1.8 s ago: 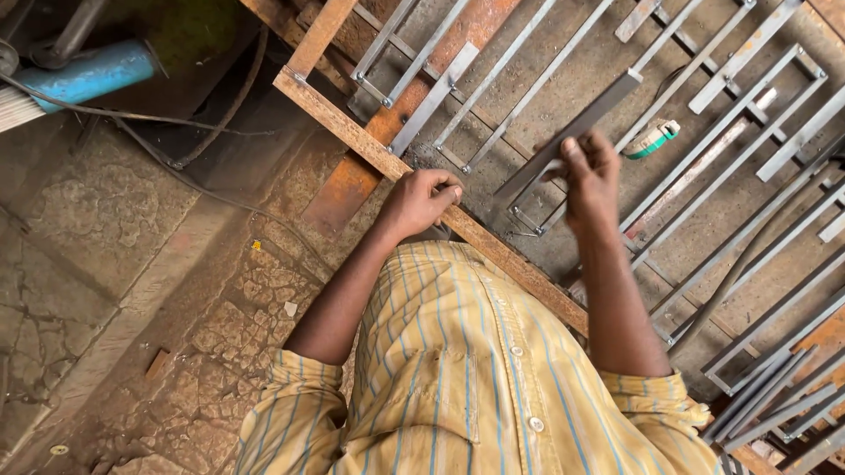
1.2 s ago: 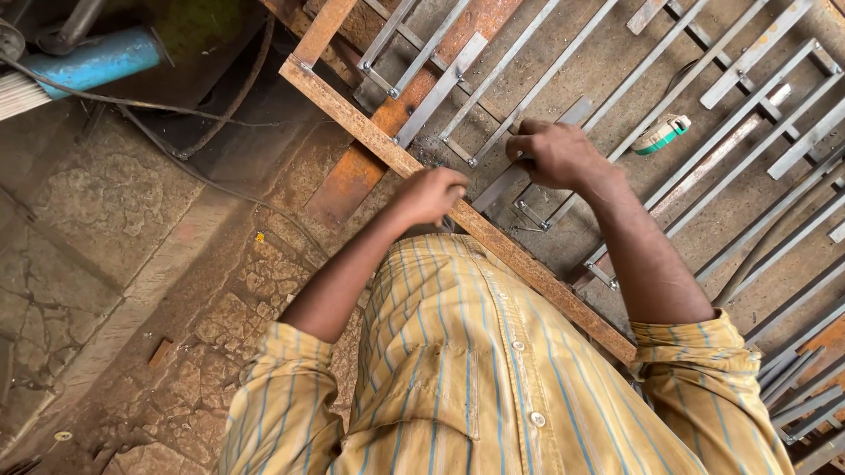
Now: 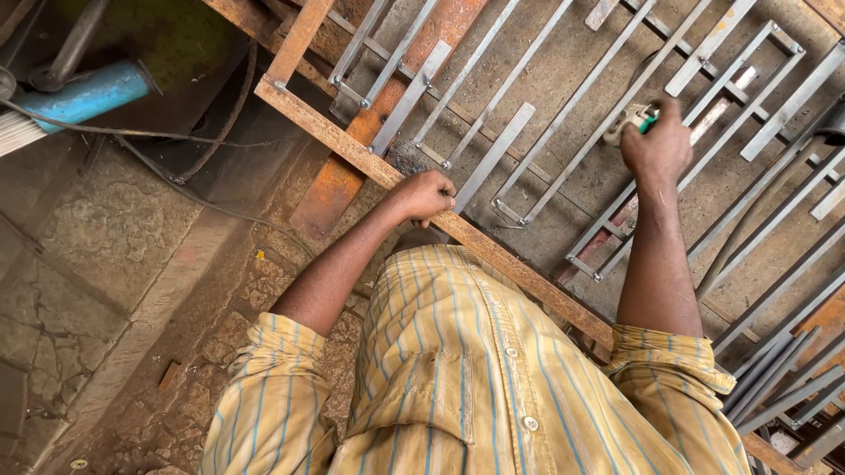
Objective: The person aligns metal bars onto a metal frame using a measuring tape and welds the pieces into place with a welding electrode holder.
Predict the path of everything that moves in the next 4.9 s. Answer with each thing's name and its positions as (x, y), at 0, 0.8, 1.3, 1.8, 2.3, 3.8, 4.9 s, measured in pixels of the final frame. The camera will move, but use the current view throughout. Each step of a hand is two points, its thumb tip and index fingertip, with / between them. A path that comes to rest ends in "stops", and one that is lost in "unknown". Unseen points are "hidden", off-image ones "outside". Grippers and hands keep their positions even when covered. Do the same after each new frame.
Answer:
short flat steel bar: (492, 157) (483, 160) (479, 157) (473, 155) stops
green and white tape measure: (634, 124) (516, 194) (589, 240) (632, 227) (617, 195) (617, 194) (586, 242)
left hand: (451, 203)/(449, 198) (441, 205)/(444, 191) (435, 203)/(441, 188) (430, 201)/(438, 186) stops
right hand: (629, 131)/(655, 106) (507, 190)/(506, 175) (578, 255)/(574, 232) (618, 233)/(615, 218) (604, 207)/(600, 190) (598, 207)/(599, 190) (577, 249)/(571, 236)

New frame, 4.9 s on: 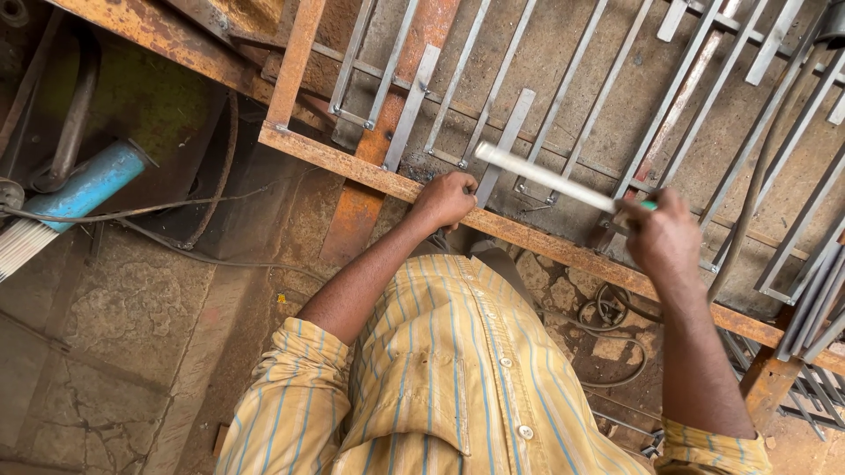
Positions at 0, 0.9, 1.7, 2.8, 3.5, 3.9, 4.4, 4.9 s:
green and white tape measure: (642, 208) (671, 149) (694, 189) (706, 161) (662, 155) (662, 162) (629, 220) (669, 231)
right hand: (632, 217)/(622, 205) (654, 162)/(647, 149) (674, 202)/(666, 193) (689, 179)/(681, 164) (648, 172)/(637, 158) (643, 178)/(636, 166) (618, 236)/(607, 220) (655, 247)/(644, 231)

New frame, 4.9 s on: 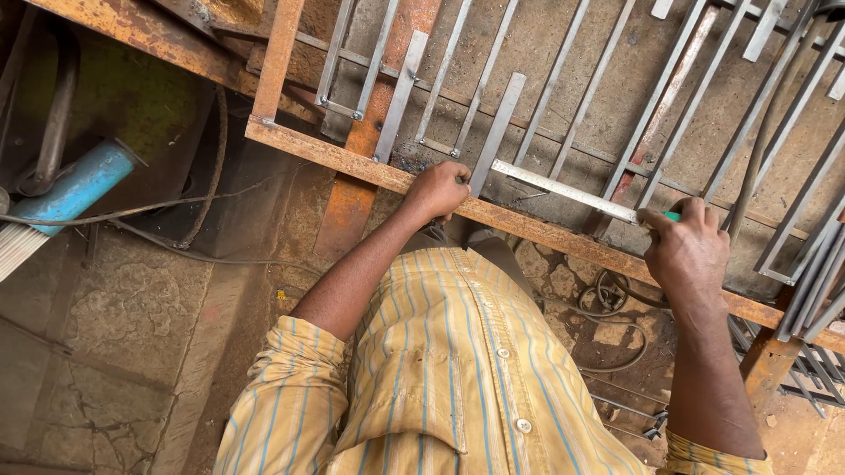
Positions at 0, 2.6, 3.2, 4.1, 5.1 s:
short flat steel bar: (496, 135) (512, 123) (506, 119) stops
green and white tape measure: (667, 219) (643, 93) stops
black and blue welding electrode holder: hidden (836, 294) (619, 284) (611, 273) (644, 260)
left hand: (463, 191)/(463, 174) (480, 181)/(478, 163) (475, 178)/(474, 158) stops
right hand: (653, 236)/(641, 220) outside/(821, 266) (614, 283)/(619, 269) (609, 265)/(607, 255) (643, 257)/(641, 238)

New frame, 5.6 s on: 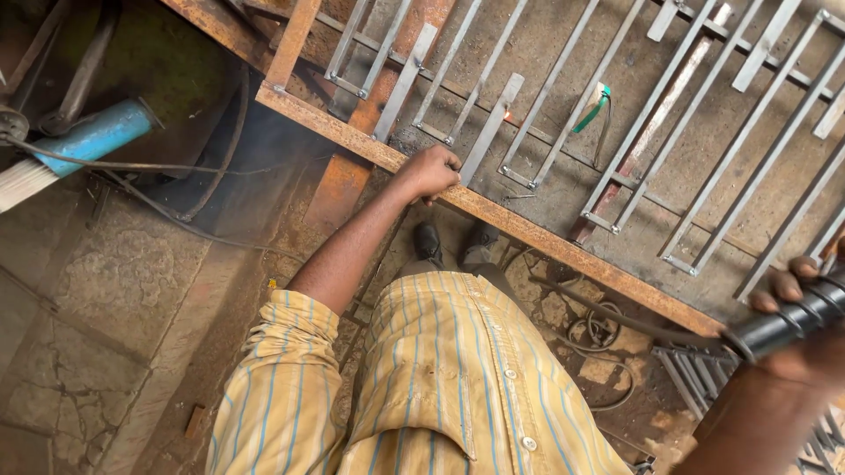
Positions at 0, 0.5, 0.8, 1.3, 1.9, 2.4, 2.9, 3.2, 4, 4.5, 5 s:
green and white tape measure: (591, 107) (591, 107) (591, 107) (591, 107) (591, 107) (591, 107) (591, 107) (591, 107) (682, 122) (727, 130) (695, 200)
black and blue welding electrode holder: (799, 317) (763, 245) (743, 206) (724, 189) (718, 185) (710, 186) (708, 184) (705, 193) outside outside outside
left hand: (455, 180)/(456, 165) (491, 144)/(494, 140) (514, 129)/(510, 114) (509, 127)/(505, 107) (510, 123)/(503, 102) (508, 122)/(502, 103) (507, 114)/(505, 107) (518, 84)/(517, 72) (637, 131)/(662, 135) (719, 80)/(728, 64) (689, 127)/(691, 106)

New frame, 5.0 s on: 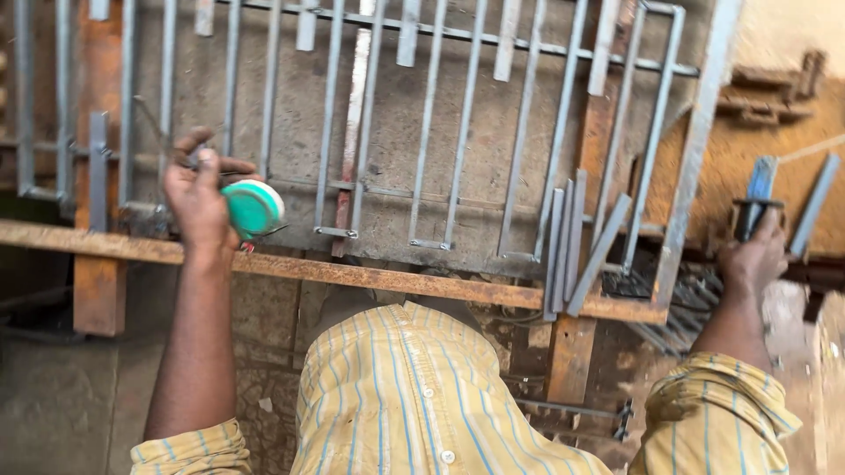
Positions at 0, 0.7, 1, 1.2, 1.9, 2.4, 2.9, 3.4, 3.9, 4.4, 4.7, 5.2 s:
green and white tape measure: (252, 208) (509, 243) (603, 299) (627, 320) (621, 334) (504, 332) (326, 321) (311, 278) (316, 257) (331, 212) (318, 212) (333, 216)
black and blue welding electrode holder: (754, 211) (718, 235) (718, 235) (718, 235) (718, 235) (718, 235) (718, 235) hidden hidden hidden hidden hidden
flat steel bar: (552, 253) (552, 253) (552, 253) (552, 253) (533, 270) (434, 260) (266, 305) (277, 225) (280, 206) stops
left hand: (208, 148)/(207, 128) (533, 186)/(554, 152) (565, 249)/(565, 235) (511, 293)/(508, 279) (526, 307)/(522, 287) (405, 299)/(418, 276) (237, 257)/(256, 256) (244, 278)/(254, 263) (274, 273)/(278, 251) (272, 265)/(278, 254) stops
right hand: (729, 243)/(773, 207) (697, 252)/(670, 215) (621, 304)/(615, 279) (668, 318)/(640, 302) (676, 321)/(630, 315) (512, 278)/(479, 260) (288, 300)/(289, 299) (287, 245)/(287, 233) (291, 225)/(293, 207) (344, 186)/(343, 186) (319, 242)/(348, 171) (338, 189)/(334, 189)

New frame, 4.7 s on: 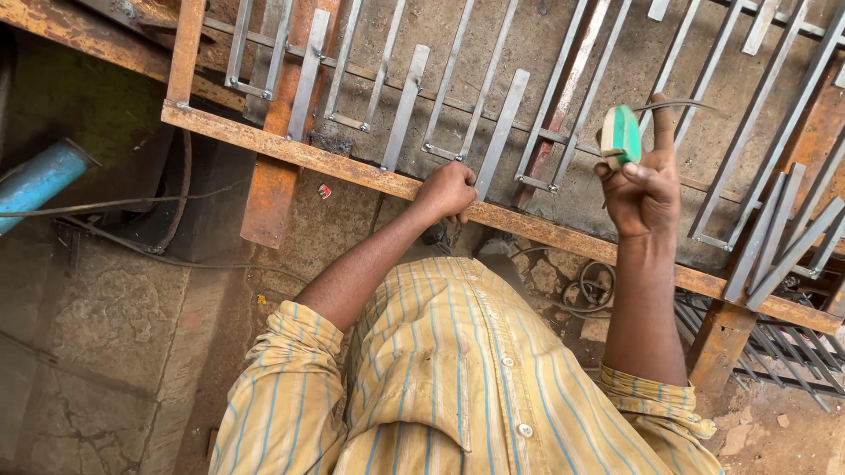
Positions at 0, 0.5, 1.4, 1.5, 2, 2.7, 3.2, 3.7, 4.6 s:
green and white tape measure: (621, 137) (595, 148) (678, 166) (679, 156) (634, 119) (630, 123) (608, 188) (600, 186) (608, 75)
flat steel bar: (500, 135) (497, 138) (493, 136) (494, 134) (489, 135) (489, 136) (492, 129) (495, 128) (528, 122)
right hand: (626, 167)/(657, 101) (623, 120)/(598, 122) (672, 178)/(651, 159) (664, 168)/(652, 154) (626, 133)/(612, 120) (619, 135)/(608, 120) (604, 203)/(587, 189) (599, 199)/(582, 184) (836, 144)/outside

